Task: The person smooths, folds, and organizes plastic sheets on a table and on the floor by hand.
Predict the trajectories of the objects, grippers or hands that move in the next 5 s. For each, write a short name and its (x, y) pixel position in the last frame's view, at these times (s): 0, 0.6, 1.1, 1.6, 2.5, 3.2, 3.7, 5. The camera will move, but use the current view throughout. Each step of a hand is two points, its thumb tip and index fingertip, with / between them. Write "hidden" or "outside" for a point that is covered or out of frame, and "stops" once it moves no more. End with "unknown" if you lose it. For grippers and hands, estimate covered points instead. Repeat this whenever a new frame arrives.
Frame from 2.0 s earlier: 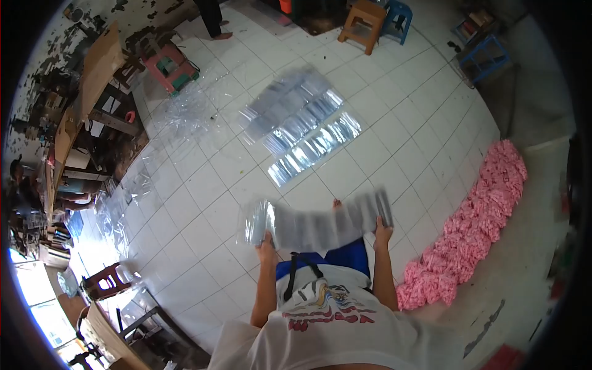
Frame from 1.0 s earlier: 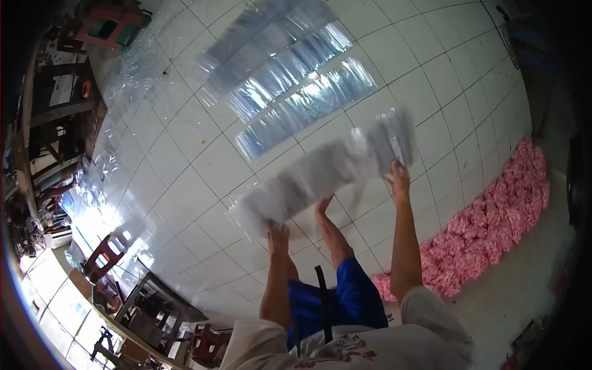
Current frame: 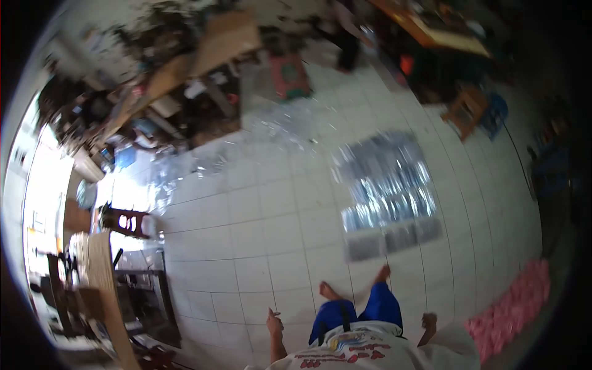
left hand: (269, 308)/(281, 313) (218, 325)/(229, 323) (182, 310)/(182, 299) (127, 282)/(133, 284) (95, 237)/(92, 245) (91, 245)/(90, 255) (88, 247)/(88, 253) (95, 205)/(97, 206)
right hand: (421, 314)/(420, 316) (272, 242)/(274, 241) (219, 237)/(222, 237) (203, 218)/(207, 218) (152, 168)/(154, 169) (134, 175)/(137, 176) (124, 173)/(126, 173) (97, 194)/(99, 195)

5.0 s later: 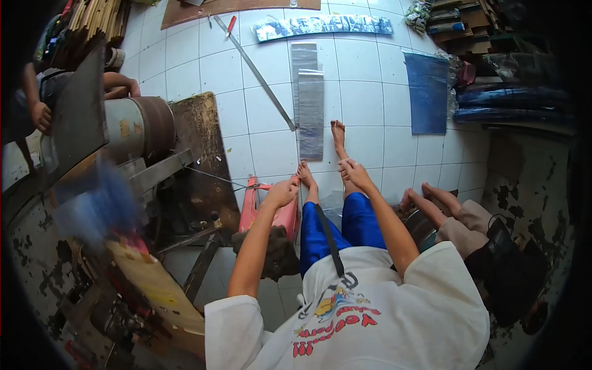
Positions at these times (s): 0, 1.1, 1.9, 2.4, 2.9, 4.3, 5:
stack of clear greyish plastic sheets: (311, 116) (315, 108) (315, 136) (310, 175) (264, 201) (354, 356) (303, 367)
left hand: (297, 189)/(295, 185) (312, 133)/(303, 137) (313, 150)/(312, 157) (299, 188)/(296, 187) (261, 231)/(267, 213) (340, 353)/(342, 352) (292, 347)/(294, 345)
right hand: (343, 162)/(339, 165) (327, 139)/(328, 142) (334, 153)/(340, 162) (317, 184)/(328, 182) (284, 246)/(291, 214) (350, 368)/(341, 369) outside

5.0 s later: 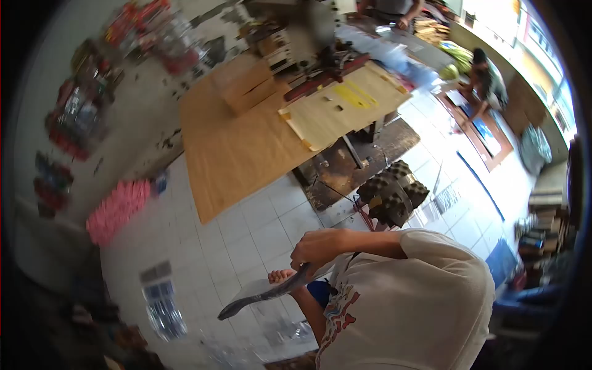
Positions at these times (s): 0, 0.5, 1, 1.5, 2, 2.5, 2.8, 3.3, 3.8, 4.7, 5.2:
stack of clear greyish plastic sheets: (273, 291) (268, 249) (286, 231) (306, 226) (376, 206) (434, 245) (446, 251) (460, 225) (460, 185) (441, 192) (441, 192)
left hand: (278, 271)/(283, 274) (277, 239)/(279, 243) (298, 230)/(299, 234) (333, 220)/(333, 225) (413, 205)/(412, 211) (460, 197)/(456, 213) (475, 194)/(474, 209) (494, 183)/(493, 191) (498, 155)/(492, 154) (504, 190)/(500, 190) (502, 183)/(499, 184)
right hand: (312, 278)/(305, 269) (295, 269)/(293, 255) (313, 274)/(316, 259) (361, 261)/(362, 248) (453, 237)/(455, 232) (494, 221)/(494, 232) (510, 202)/(508, 214) (518, 177)/(515, 188) (514, 181)/(512, 189) (490, 175)/(491, 175) (482, 182)/(485, 171)

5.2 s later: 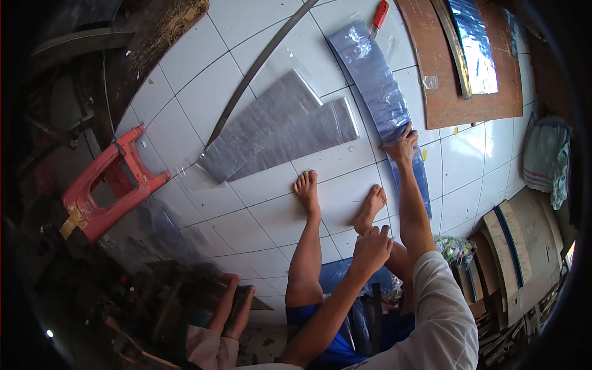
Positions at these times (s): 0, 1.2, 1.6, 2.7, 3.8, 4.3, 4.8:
long blue-tinted plastic sheets: (387, 109) (405, 146) (435, 251) hidden outside (107, 355) (85, 337)
left hand: (392, 240)/(384, 231) (393, 241)/(382, 224) (429, 261)/(436, 246) unknown
right hand: (381, 148)/(412, 123) (427, 182)/(441, 148) (450, 314)/(481, 269) unknown

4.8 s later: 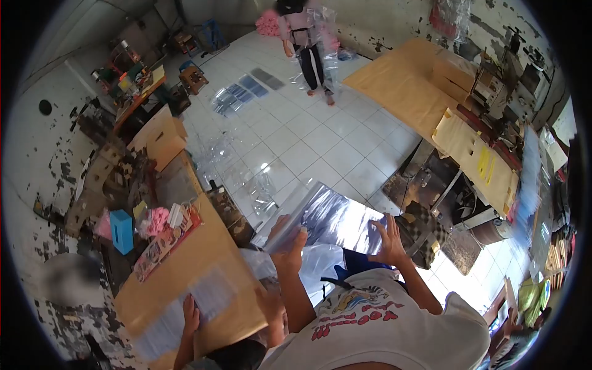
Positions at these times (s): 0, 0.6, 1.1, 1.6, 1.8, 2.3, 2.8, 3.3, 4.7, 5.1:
long blue-tinted plastic sheets: (331, 220) (334, 108) (342, 65) (355, 23) (362, 17) (377, 25) (378, 38) (399, 46) (422, 49) (422, 52)
left hand: (303, 232)/(285, 218) (318, 89)/(318, 81) (321, 43)/(315, 38) (342, 7)/(348, 4) (353, 2)/outside (374, 10)/(380, 13) (385, 26)/(390, 27) (411, 35)/(415, 35) (434, 44)/(435, 44) (433, 44)/(434, 43)
right hand: (371, 257)/(374, 224) (344, 150)/(346, 124) (349, 111)/(364, 93) (344, 58)/(367, 49) (350, 48)/(370, 41) (358, 43)/(374, 40) (362, 49)/(376, 49) (388, 48)/(399, 51) (412, 47)/(416, 50) (407, 49)/(413, 53)

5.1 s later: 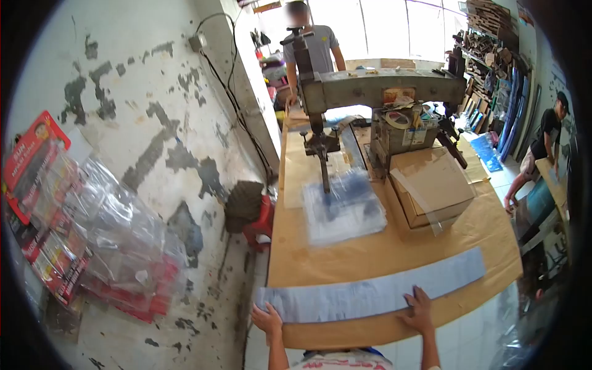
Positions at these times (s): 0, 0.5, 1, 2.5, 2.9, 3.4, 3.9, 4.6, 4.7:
long blue-tinted plastic sheets: (375, 295) (381, 293) (380, 294) (387, 292) (384, 294) (382, 294) (385, 297) (347, 300) (340, 292)
left hand: (267, 304)/(254, 305) (267, 303)/(254, 302) (266, 303)/(255, 302) (266, 302)/(257, 302) (266, 301)/(256, 302) (253, 302)/(252, 297) (334, 299)/(334, 287) (321, 306)/(308, 290) (318, 310)/(304, 290)
right hand: (399, 318)/(407, 297) (435, 304)/(440, 292) (436, 300)/(439, 290) (440, 300)/(442, 291) (439, 300)/(441, 291) (433, 300)/(437, 290) (327, 312)/(340, 298) (336, 280)/(339, 274) (346, 270)/(353, 264)

